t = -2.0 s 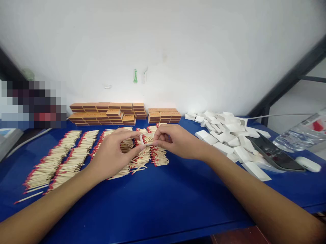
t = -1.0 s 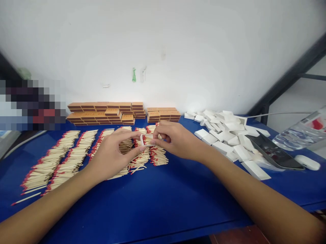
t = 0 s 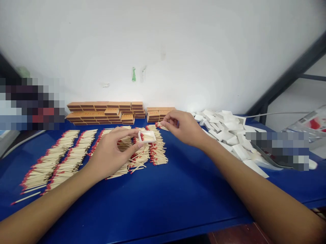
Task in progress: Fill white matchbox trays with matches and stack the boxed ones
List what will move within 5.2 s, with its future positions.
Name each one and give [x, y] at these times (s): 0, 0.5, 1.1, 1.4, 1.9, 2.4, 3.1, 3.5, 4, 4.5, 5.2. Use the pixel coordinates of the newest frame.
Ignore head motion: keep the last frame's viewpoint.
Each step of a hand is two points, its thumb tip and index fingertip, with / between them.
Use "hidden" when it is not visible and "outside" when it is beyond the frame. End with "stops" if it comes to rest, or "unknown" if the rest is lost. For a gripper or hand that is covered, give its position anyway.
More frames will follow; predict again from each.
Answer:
red-tipped match: hidden [163, 129] [166, 129] [166, 130] [151, 132] [149, 137] hidden hidden hidden hidden hidden
red-tipped match: hidden hidden hidden hidden hidden hidden [165, 131] [165, 133] [164, 133] [147, 137] hidden
right hand: [163, 124]/[165, 126] [168, 131]/[171, 132] [171, 131]/[173, 132] [173, 131]/[173, 132] [158, 135]/[160, 138] [156, 140]/[158, 141] [169, 131]/[172, 133] [170, 133]/[173, 135] [169, 131]/[171, 134] [153, 139]/[155, 142] [166, 129]/[169, 131]

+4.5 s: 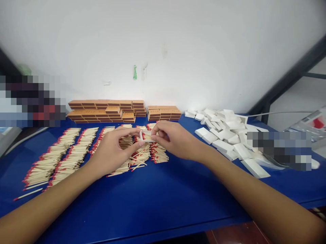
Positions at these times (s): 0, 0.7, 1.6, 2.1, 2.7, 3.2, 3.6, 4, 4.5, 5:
red-tipped match: hidden [164, 127] [149, 131] hidden hidden hidden hidden hidden hidden hidden
red-tipped match: hidden hidden hidden [165, 126] [157, 123] hidden hidden hidden hidden hidden
red-tipped match: hidden hidden hidden hidden hidden hidden [162, 127] [162, 127] [165, 129] [149, 135]
right hand: [154, 137]/[156, 140] [167, 128]/[169, 129] [155, 130]/[156, 132] [170, 127]/[172, 129] [163, 122]/[165, 124] [159, 124]/[159, 127] [166, 127]/[166, 128] [168, 127]/[168, 128] [168, 129]/[170, 132] [152, 134]/[154, 136]

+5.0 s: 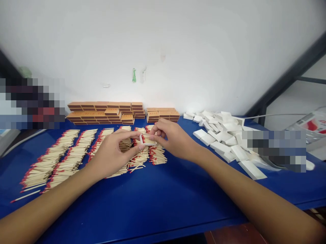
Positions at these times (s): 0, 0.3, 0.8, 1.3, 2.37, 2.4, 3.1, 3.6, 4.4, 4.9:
red-tipped match: hidden hidden [162, 129] [153, 128] hidden hidden hidden hidden hidden hidden
red-tipped match: hidden hidden hidden hidden [161, 127] [161, 127] [153, 127] [147, 135] hidden hidden
left hand: [146, 145]/[144, 137] [145, 143]/[142, 135] [145, 143]/[142, 135] [145, 143]/[142, 134] [145, 141]/[141, 132] stops
right hand: [151, 136]/[153, 137] [162, 126]/[163, 128] [167, 130]/[169, 132] [160, 128]/[161, 130] [165, 125]/[163, 126] [167, 125]/[165, 125] [160, 127]/[161, 128] [154, 136]/[153, 138] [166, 128]/[166, 129] [166, 128]/[167, 128]

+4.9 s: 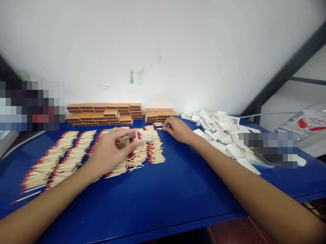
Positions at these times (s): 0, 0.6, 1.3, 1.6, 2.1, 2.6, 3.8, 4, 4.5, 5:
red-tipped match: hidden hidden hidden [158, 126] [158, 127] [150, 127] hidden hidden hidden hidden
left hand: [142, 141]/[138, 133] [142, 141]/[139, 132] [143, 142]/[139, 134] [143, 141]/[140, 132] [143, 141]/[140, 133] [144, 142]/[140, 134] [143, 142]/[142, 133] [144, 143]/[142, 133] [145, 145]/[144, 139] [145, 147]/[142, 139]
right hand: [164, 128]/[165, 128] [161, 124]/[162, 126] [163, 125]/[162, 126] [165, 128]/[162, 129] [164, 127]/[161, 127] [155, 127]/[156, 129] [144, 135]/[144, 135] [144, 134]/[144, 135] [143, 136]/[142, 135] [143, 137]/[143, 139]

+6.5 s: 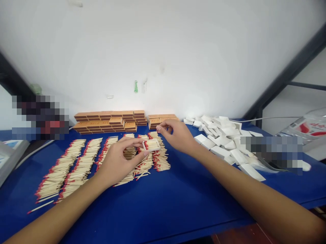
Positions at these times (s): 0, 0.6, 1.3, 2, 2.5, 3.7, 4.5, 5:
white matchbox tray with matches: [151, 145] [153, 148] [147, 138] [148, 139] [147, 139] [148, 139] hidden hidden
orange matchbox sleeve: [130, 125] [130, 125] [162, 134] [161, 136] [160, 136] [162, 135] [151, 153] [157, 129]
left hand: [148, 151]/[145, 143] [148, 153]/[149, 143] [144, 145]/[141, 137] [144, 145]/[142, 136] [144, 144]/[142, 135] [144, 146]/[141, 136] [150, 164]/[145, 153] [140, 142]/[139, 138]
right hand: [157, 128]/[158, 132] [132, 132]/[135, 126] [166, 143]/[164, 131] [164, 145]/[162, 133] [161, 146]/[157, 132] [158, 144]/[153, 133] [154, 160]/[142, 149] [155, 134]/[152, 126]

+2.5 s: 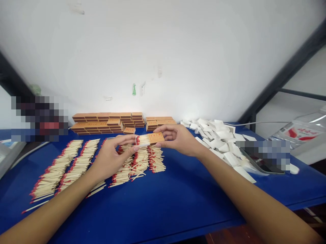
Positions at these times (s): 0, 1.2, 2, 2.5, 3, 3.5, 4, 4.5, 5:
orange matchbox sleeve: [156, 138] [157, 137] [147, 154] [154, 131] [152, 117] stops
left hand: [140, 146]/[139, 137] [140, 147]/[138, 138] [146, 165]/[141, 154] [137, 143]/[136, 140] [136, 146]/[138, 143] [135, 146]/[137, 143] [152, 127]/[141, 131] [146, 129]/[144, 124] [149, 128]/[143, 128]
right hand: [157, 147]/[154, 134] [154, 145]/[150, 135] [150, 161]/[138, 150] [152, 136]/[149, 128] [151, 118]/[150, 115] [150, 117]/[151, 116] [175, 121]/[179, 125] [170, 128]/[174, 128] [175, 126]/[179, 125]

